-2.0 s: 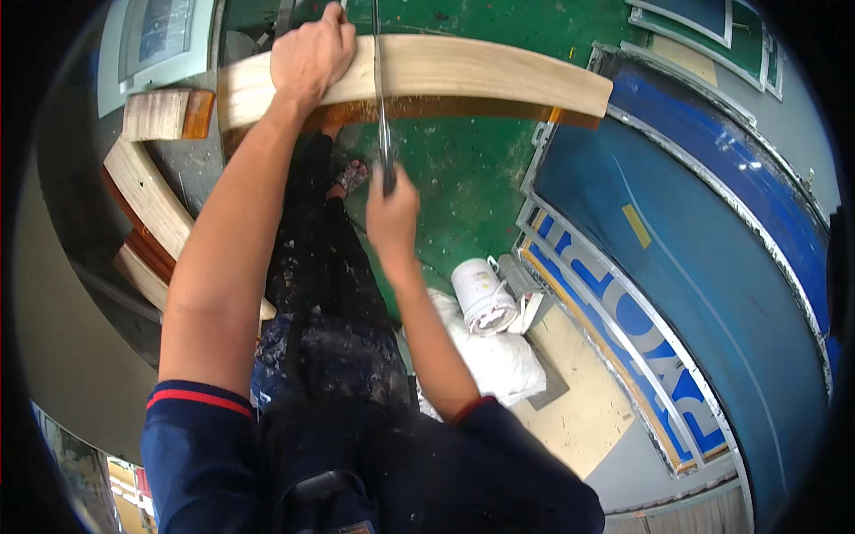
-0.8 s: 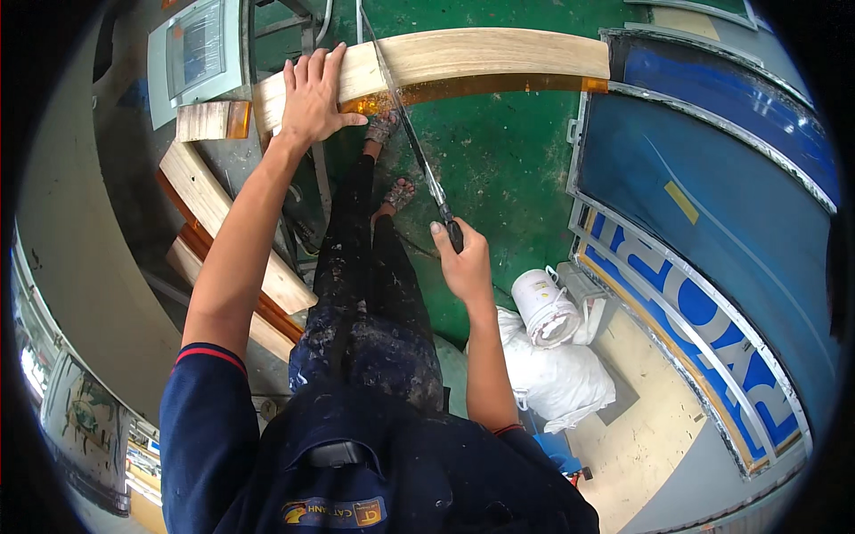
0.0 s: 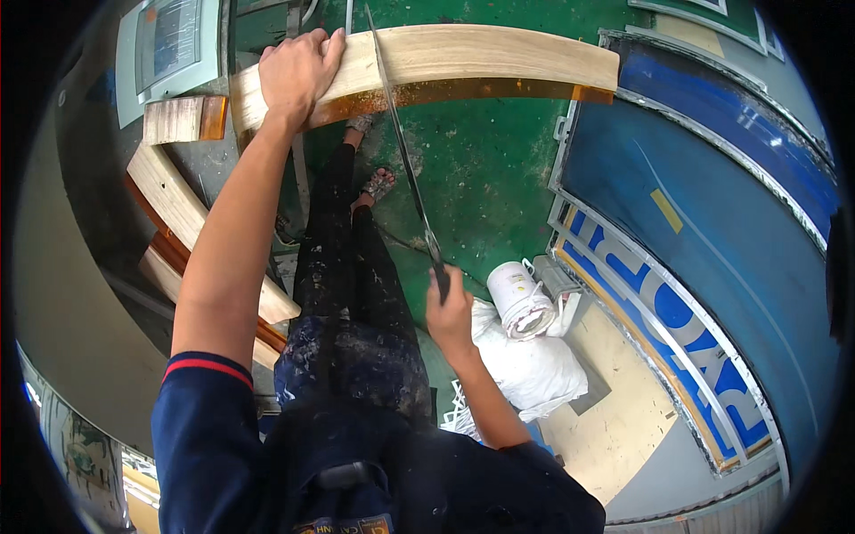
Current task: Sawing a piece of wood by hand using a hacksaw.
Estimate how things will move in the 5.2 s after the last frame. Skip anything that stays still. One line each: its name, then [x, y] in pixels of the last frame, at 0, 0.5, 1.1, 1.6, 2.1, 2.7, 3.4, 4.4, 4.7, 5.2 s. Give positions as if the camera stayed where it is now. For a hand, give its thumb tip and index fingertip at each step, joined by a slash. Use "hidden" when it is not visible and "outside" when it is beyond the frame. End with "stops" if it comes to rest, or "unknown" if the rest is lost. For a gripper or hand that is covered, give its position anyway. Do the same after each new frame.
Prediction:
hand saw with black handle: [412, 180] [404, 167] [386, 100] [390, 100] [389, 84] [409, 158] [409, 167] [398, 97] [409, 147] [412, 135]
right hand: [428, 273]/[434, 260] [415, 248]/[418, 248] [390, 172]/[395, 177] [395, 177]/[399, 182] [397, 170]/[402, 176] [410, 247]/[419, 244] [410, 245]/[414, 251] [396, 182]/[399, 191] [408, 228]/[413, 239] [407, 215]/[411, 224]

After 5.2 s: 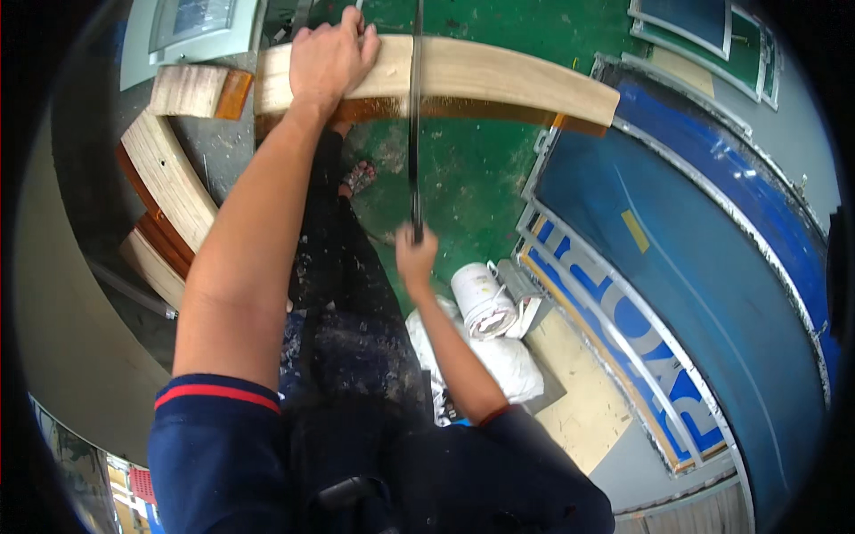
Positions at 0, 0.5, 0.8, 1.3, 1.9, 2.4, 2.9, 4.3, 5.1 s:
hand saw with black handle: [414, 140] [437, 191] [420, 108] [419, 145] [426, 176] [433, 171] [424, 169] [424, 184] [426, 104]
right hand: [400, 218]/[403, 226] [455, 291]/[443, 302] [428, 197]/[423, 214] [427, 226]/[424, 243] [439, 247]/[434, 257] [451, 249]/[442, 272] [439, 239]/[430, 252] [435, 268]/[429, 283] [419, 182]/[412, 198]

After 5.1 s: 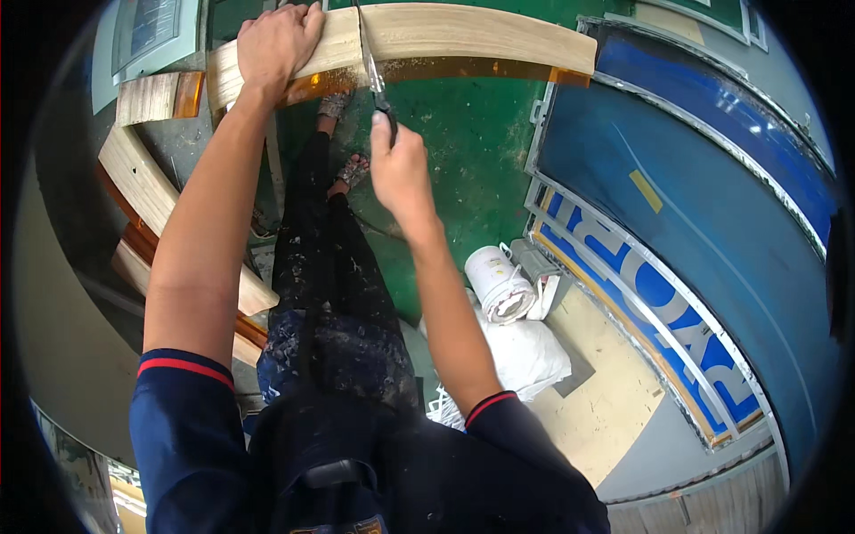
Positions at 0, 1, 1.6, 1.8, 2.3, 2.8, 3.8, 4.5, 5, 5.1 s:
hand saw with black handle: [370, 67] [361, 67] [391, 133] [393, 132] [397, 151] [392, 189] [368, 73] [357, 74] [293, 33] [276, 61]
long pale wooden plank with varnished edge: [401, 40] [396, 42] [375, 49] [380, 52] [373, 62] [374, 58] [372, 69] [379, 64] [363, 61] [372, 61]
left hand: [305, 11]/[292, 19] [304, 14]/[293, 23] [301, 17]/[290, 29] [307, 18]/[295, 29] [312, 24]/[298, 33] [305, 22]/[290, 30] [309, 28]/[294, 38] [309, 30]/[294, 41] [309, 33]/[294, 47] [317, 30]/[302, 47]
right hand: [377, 147]/[377, 168] [371, 140]/[371, 156] [436, 205]/[435, 248] [450, 203]/[453, 245] [437, 232]/[436, 264] [429, 276]/[423, 289] [383, 129]/[383, 175] [369, 133]/[363, 155] [398, 109]/[423, 104] [407, 123]/[433, 107]

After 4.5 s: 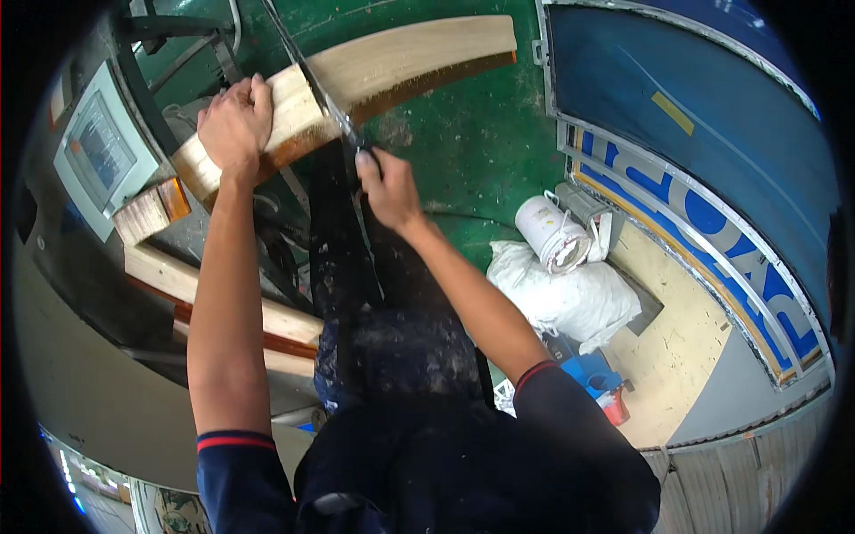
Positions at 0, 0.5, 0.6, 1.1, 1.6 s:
hand saw with black handle: [325, 101] [234, 107] [235, 135] [170, 196] [126, 253]
long pale wooden plank with varnished edge: [345, 80] [326, 86] [332, 85] [336, 89] [341, 91]
right hand: [356, 158]/[361, 175] [361, 144]/[385, 127] [377, 151]/[397, 126] [129, 283]/[122, 257] [449, 61]/[415, 66]

